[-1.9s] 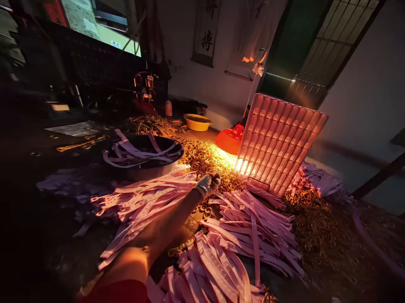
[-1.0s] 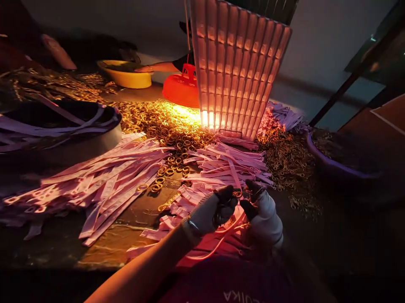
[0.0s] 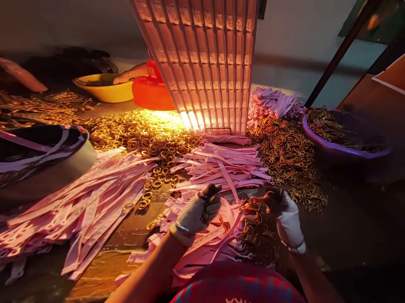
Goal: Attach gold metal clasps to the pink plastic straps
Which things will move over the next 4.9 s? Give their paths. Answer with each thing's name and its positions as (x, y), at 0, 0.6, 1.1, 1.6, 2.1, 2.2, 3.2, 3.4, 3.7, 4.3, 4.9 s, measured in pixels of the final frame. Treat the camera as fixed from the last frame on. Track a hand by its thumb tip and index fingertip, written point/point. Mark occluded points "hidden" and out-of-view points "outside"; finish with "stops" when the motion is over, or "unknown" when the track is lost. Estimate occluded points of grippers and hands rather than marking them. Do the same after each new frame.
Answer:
handful of gold metal rings: (210, 205) (216, 209) (227, 211) (232, 216) (229, 222) (236, 228) (229, 226) (225, 225) (225, 218) (231, 199) (234, 217)
gold metal clasp: hidden (281, 201) (280, 199) (263, 200) (257, 205) (255, 207) (240, 214) (239, 212) (244, 207) (252, 197) (244, 206)
left hand: (215, 184)/(216, 189) (224, 195)/(227, 190) (240, 196)/(236, 199) (244, 203)/(241, 206) (242, 202)/(239, 207) (251, 212)/(246, 213) (244, 212)/(233, 221) (241, 209)/(231, 215) (236, 200)/(235, 205) (241, 193)/(238, 199) (238, 212)/(236, 217)
right hand: (268, 198)/(271, 189) (294, 205)/(294, 201) (286, 207)/(279, 202) (263, 207)/(259, 195) (255, 204)/(256, 194) (255, 204)/(258, 195) (244, 229)/(241, 222) (245, 229)/(242, 221) (248, 213)/(243, 215) (257, 211)/(248, 204) (251, 218)/(246, 213)

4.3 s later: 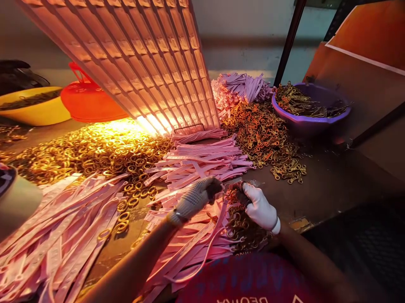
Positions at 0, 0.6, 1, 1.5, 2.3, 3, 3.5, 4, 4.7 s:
handful of gold metal rings: (213, 194) (219, 210) (215, 213) (219, 213) (213, 222) (220, 225) (220, 222) (215, 221) (207, 219)
gold metal clasp: (233, 187) (228, 196) (226, 198) (226, 200) hidden hidden hidden hidden hidden
gold metal clasp: hidden hidden hidden hidden (274, 169) (230, 198) (234, 197) (243, 180) (226, 195)
left hand: (223, 186)/(222, 192) (222, 204)/(221, 209) (223, 200)/(221, 212) (222, 208)/(224, 213) (218, 195)/(229, 200) (233, 219)/(229, 228) (232, 201)/(229, 205) (224, 167)/(227, 164) (216, 198)/(214, 213)
right hand: (241, 198)/(231, 194) (237, 206)/(232, 202) (239, 207)/(229, 199) (235, 210)/(229, 206) (277, 178)/(275, 174) (244, 211)/(232, 204) (241, 210)/(240, 208) (245, 190)/(239, 187) (241, 205)/(231, 202)

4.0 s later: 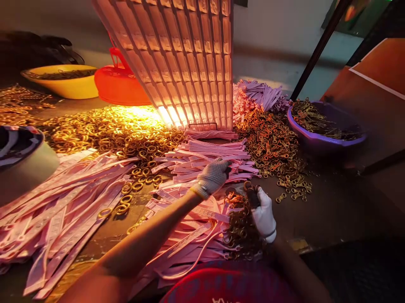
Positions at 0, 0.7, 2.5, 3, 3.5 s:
handful of gold metal rings: (216, 223) (210, 220) (179, 224) (199, 232) (208, 241)
gold metal clasp: (248, 187) (230, 199) hidden hidden hidden
gold metal clasp: hidden hidden hidden (276, 179) (220, 218)
left hand: (231, 170)/(234, 167) (223, 200)/(216, 215) (190, 195)/(198, 202) (211, 212)/(217, 205) (220, 219)/(228, 218)
right hand: (249, 197)/(243, 193) (244, 212)/(234, 207) (281, 189)/(275, 185) (276, 188)/(270, 180) (231, 229)/(214, 211)

